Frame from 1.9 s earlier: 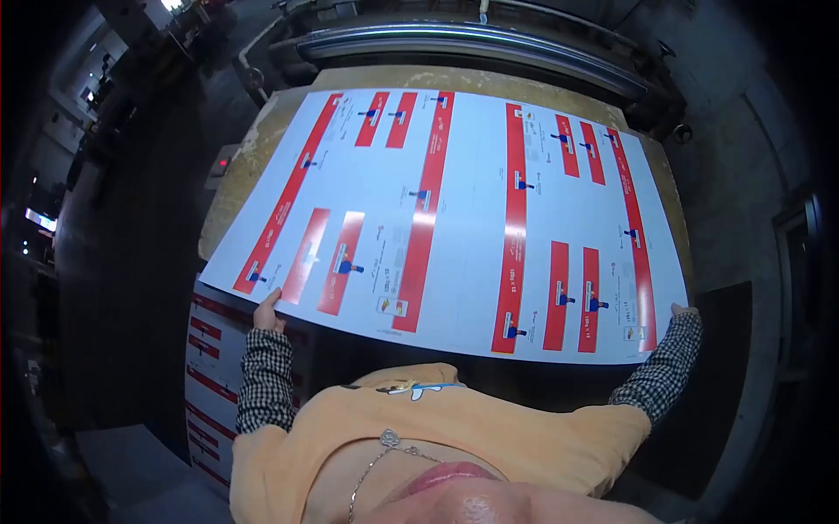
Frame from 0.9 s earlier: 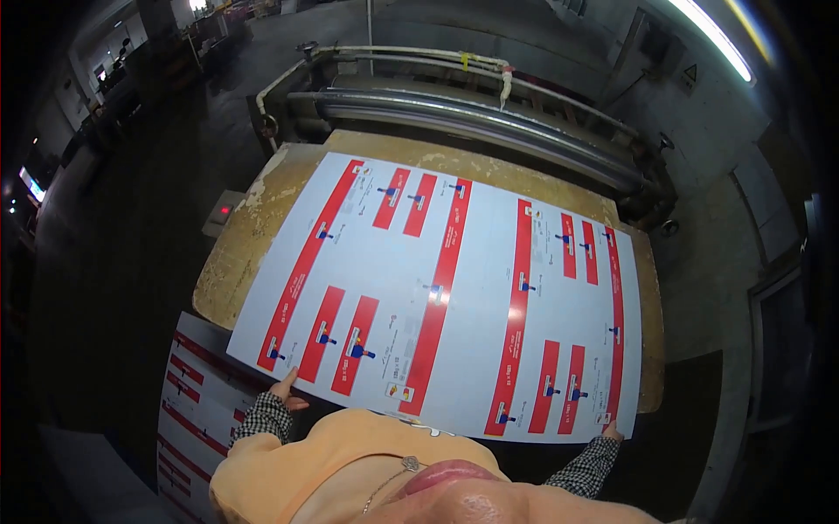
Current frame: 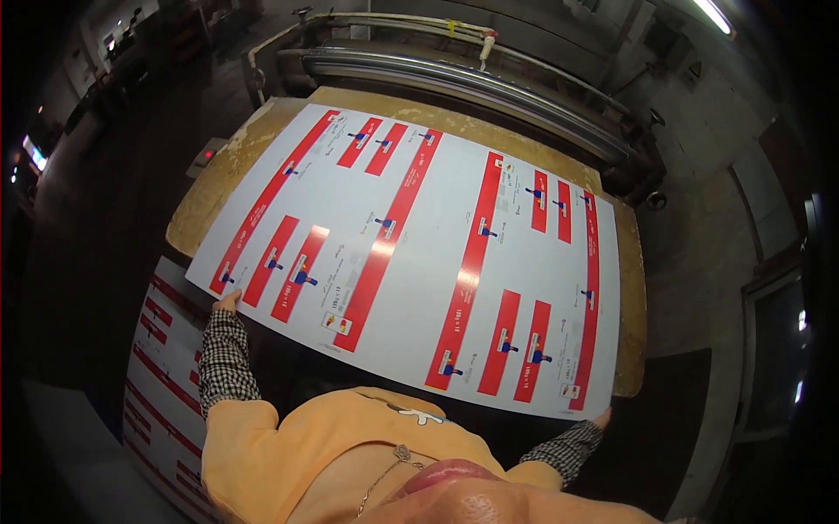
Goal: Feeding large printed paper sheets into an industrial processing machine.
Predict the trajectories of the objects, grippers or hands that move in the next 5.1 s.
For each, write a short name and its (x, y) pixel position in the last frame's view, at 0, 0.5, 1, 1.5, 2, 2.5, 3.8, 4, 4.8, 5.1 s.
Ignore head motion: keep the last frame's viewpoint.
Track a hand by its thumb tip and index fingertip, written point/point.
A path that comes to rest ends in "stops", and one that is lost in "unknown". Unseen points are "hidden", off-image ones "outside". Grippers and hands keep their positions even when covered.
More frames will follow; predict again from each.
stack of red and white printed sheets: (427, 246) (382, 260) (307, 281) (427, 237) (433, 263) (429, 264) (494, 315) (455, 292) (434, 299) (406, 370)
left hand: (236, 285)/(224, 304) (193, 257)/(194, 259) (168, 222)/(166, 231) (175, 269)/(166, 283) (300, 359)/(312, 378) (364, 367)/(379, 372) (350, 354)/(360, 350) (366, 353)/(375, 348) (367, 358)/(376, 352) (368, 360)/(377, 353)
right hand: (616, 396)/(606, 392) (632, 383)/(635, 389) (639, 379)/(640, 372) (628, 406)/(615, 414) (628, 413)/(615, 427) (628, 409)/(616, 422) (617, 400)/(607, 417) (625, 401)/(610, 417) (603, 384)/(618, 391) (414, 366)/(429, 329)

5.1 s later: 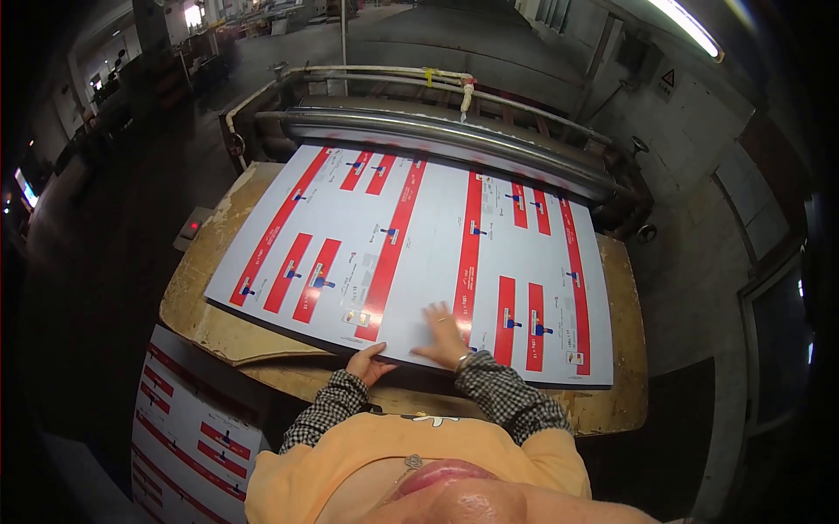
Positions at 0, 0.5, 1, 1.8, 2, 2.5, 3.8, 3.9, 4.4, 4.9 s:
stack of red and white printed sheets: (426, 252) (380, 329) stops
red and white printed sheet: (426, 246) (429, 243) (430, 233) (449, 109) (449, 109) hidden hidden hidden hidden hidden
red and white printed sheet: hidden hidden hidden (431, 245) (430, 249) (438, 201) hidden hidden hidden hidden
red and white printed sheet: hidden hidden hidden hidden hidden hidden (430, 268) (430, 265) (436, 248) (443, 202)
right hand: (422, 345)/(431, 312) (421, 330)/(422, 329) (424, 333)/(424, 320) (420, 340)/(414, 329) (418, 355)/(414, 341) (403, 368)/(399, 325) (411, 351)/(406, 327) (412, 347)/(407, 326) (413, 353)/(407, 341) (406, 369)/(400, 331)

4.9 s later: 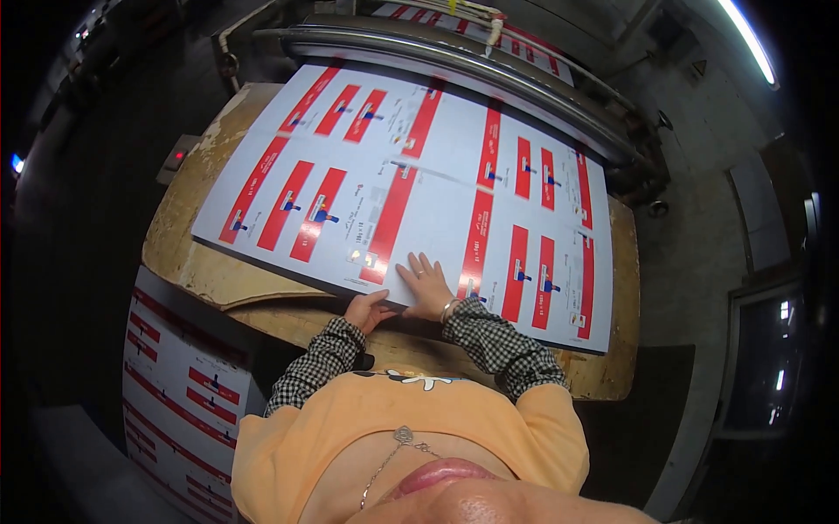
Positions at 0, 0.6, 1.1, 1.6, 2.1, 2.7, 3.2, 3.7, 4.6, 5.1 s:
red and white printed sheet: hidden (447, 178) (459, 130) hidden hidden hidden hidden hidden hidden hidden
red and white printed sheet: hidden hidden hidden (449, 171) (452, 156) (460, 104) hidden hidden hidden hidden
red and white printed sheet: hidden hidden hidden hidden hidden (444, 178) (450, 163) (461, 109) hidden hidden
red and white printed sheet: hidden hidden hidden hidden hidden hidden hidden (445, 188) (456, 132) hidden
right hand: (406, 308)/(402, 267) (416, 294)/(410, 278) (404, 297)/(402, 256) (424, 272)/(414, 257) (420, 251)/(424, 234) (429, 274)/(421, 259) (422, 256)/(423, 243) (427, 285)/(418, 259) (413, 300)/(408, 262) (422, 285)/(416, 271)

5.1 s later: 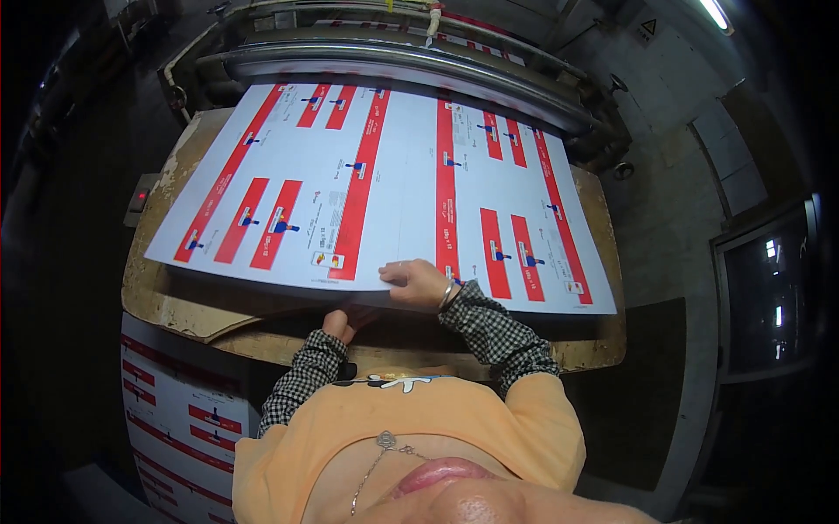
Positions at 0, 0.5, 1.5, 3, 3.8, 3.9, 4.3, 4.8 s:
red and white printed sheet: (404, 181) (410, 145) hidden hidden hidden hidden hidden hidden
red and white printed sheet: hidden hidden hidden hidden (401, 178) (397, 173) (409, 130) hidden
right hand: (394, 289)/(386, 276) (387, 253)/(390, 239) (393, 279)/(388, 264) (383, 287)/(382, 256) (397, 303)/(388, 290) (394, 297)/(386, 284) (387, 306)/(382, 268) (400, 287)/(392, 273)

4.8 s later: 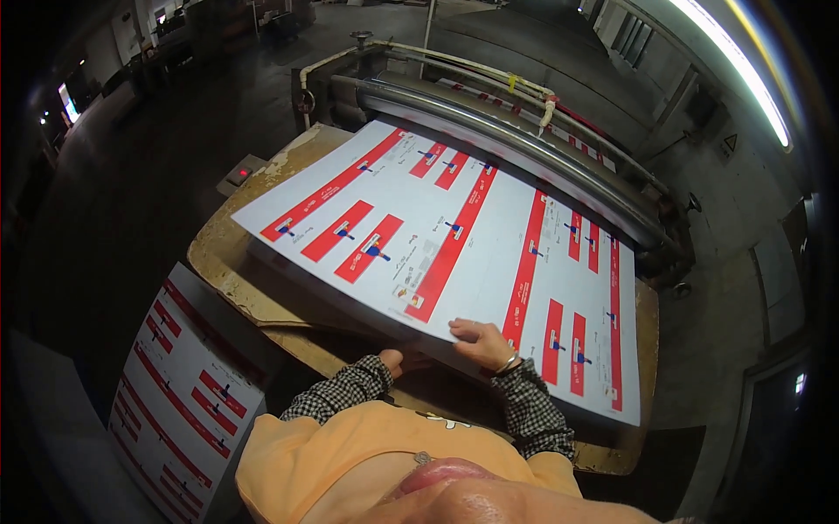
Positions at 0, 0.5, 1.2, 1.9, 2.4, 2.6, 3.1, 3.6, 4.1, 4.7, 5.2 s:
red and white printed sheet: hidden hidden (493, 246) (504, 213) hidden hidden hidden hidden hidden hidden hidden
red and white printed sheet: hidden hidden hidden hidden (488, 251) (489, 257) (508, 213) hidden hidden hidden hidden
red and white printed sheet: hidden hidden hidden hidden hidden hidden hidden (490, 247) (498, 232) hidden hidden
right hand: (458, 344)/(454, 330) (454, 317)/(460, 303) (457, 345)/(452, 329) (434, 366)/(441, 327) (460, 347)/(456, 329) (450, 362)/(447, 344) (441, 360)/(448, 328) (458, 345)/(455, 332) (450, 316)/(458, 307) (437, 354)/(446, 313) (459, 339)/(456, 327)

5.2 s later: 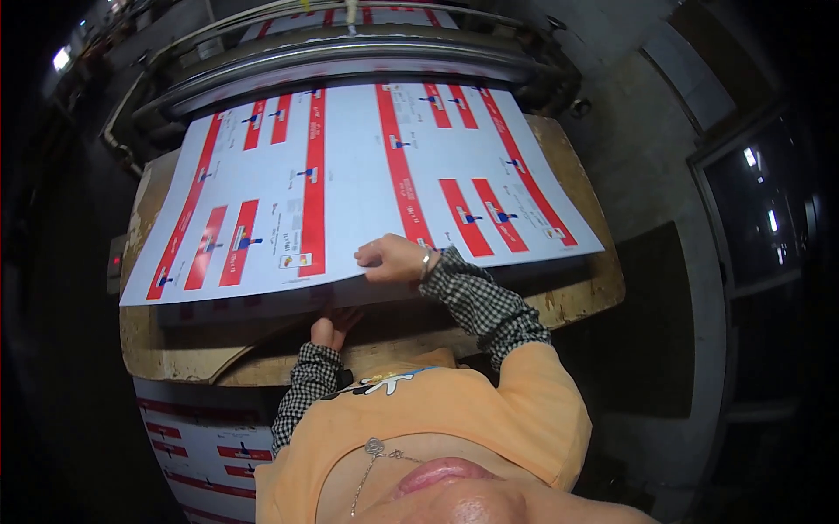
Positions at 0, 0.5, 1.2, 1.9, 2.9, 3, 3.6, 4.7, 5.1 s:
red and white printed sheet: (357, 170) (359, 146) hidden hidden hidden hidden hidden hidden hidden
red and white printed sheet: hidden hidden (350, 174) (348, 118) hidden hidden hidden hidden hidden
red and white printed sheet: hidden hidden hidden hidden (346, 171) (348, 170) (341, 119) hidden hidden
left hand: (333, 300)/(344, 291) (338, 293)/(348, 288) (338, 297)/(347, 290) (350, 299)/(352, 293) (344, 293)/(354, 285) (343, 294)/(354, 286) (351, 297)/(353, 285) (350, 301)/(352, 290) (346, 304)/(346, 291)
right hand: (372, 275)/(364, 264) (363, 244)/(367, 226) (369, 278)/(358, 265) (380, 300)/(354, 260) (385, 284)/(374, 270) (385, 287)/(374, 273) (387, 302)/(359, 259) (374, 295)/(362, 261) (373, 309)/(352, 263)

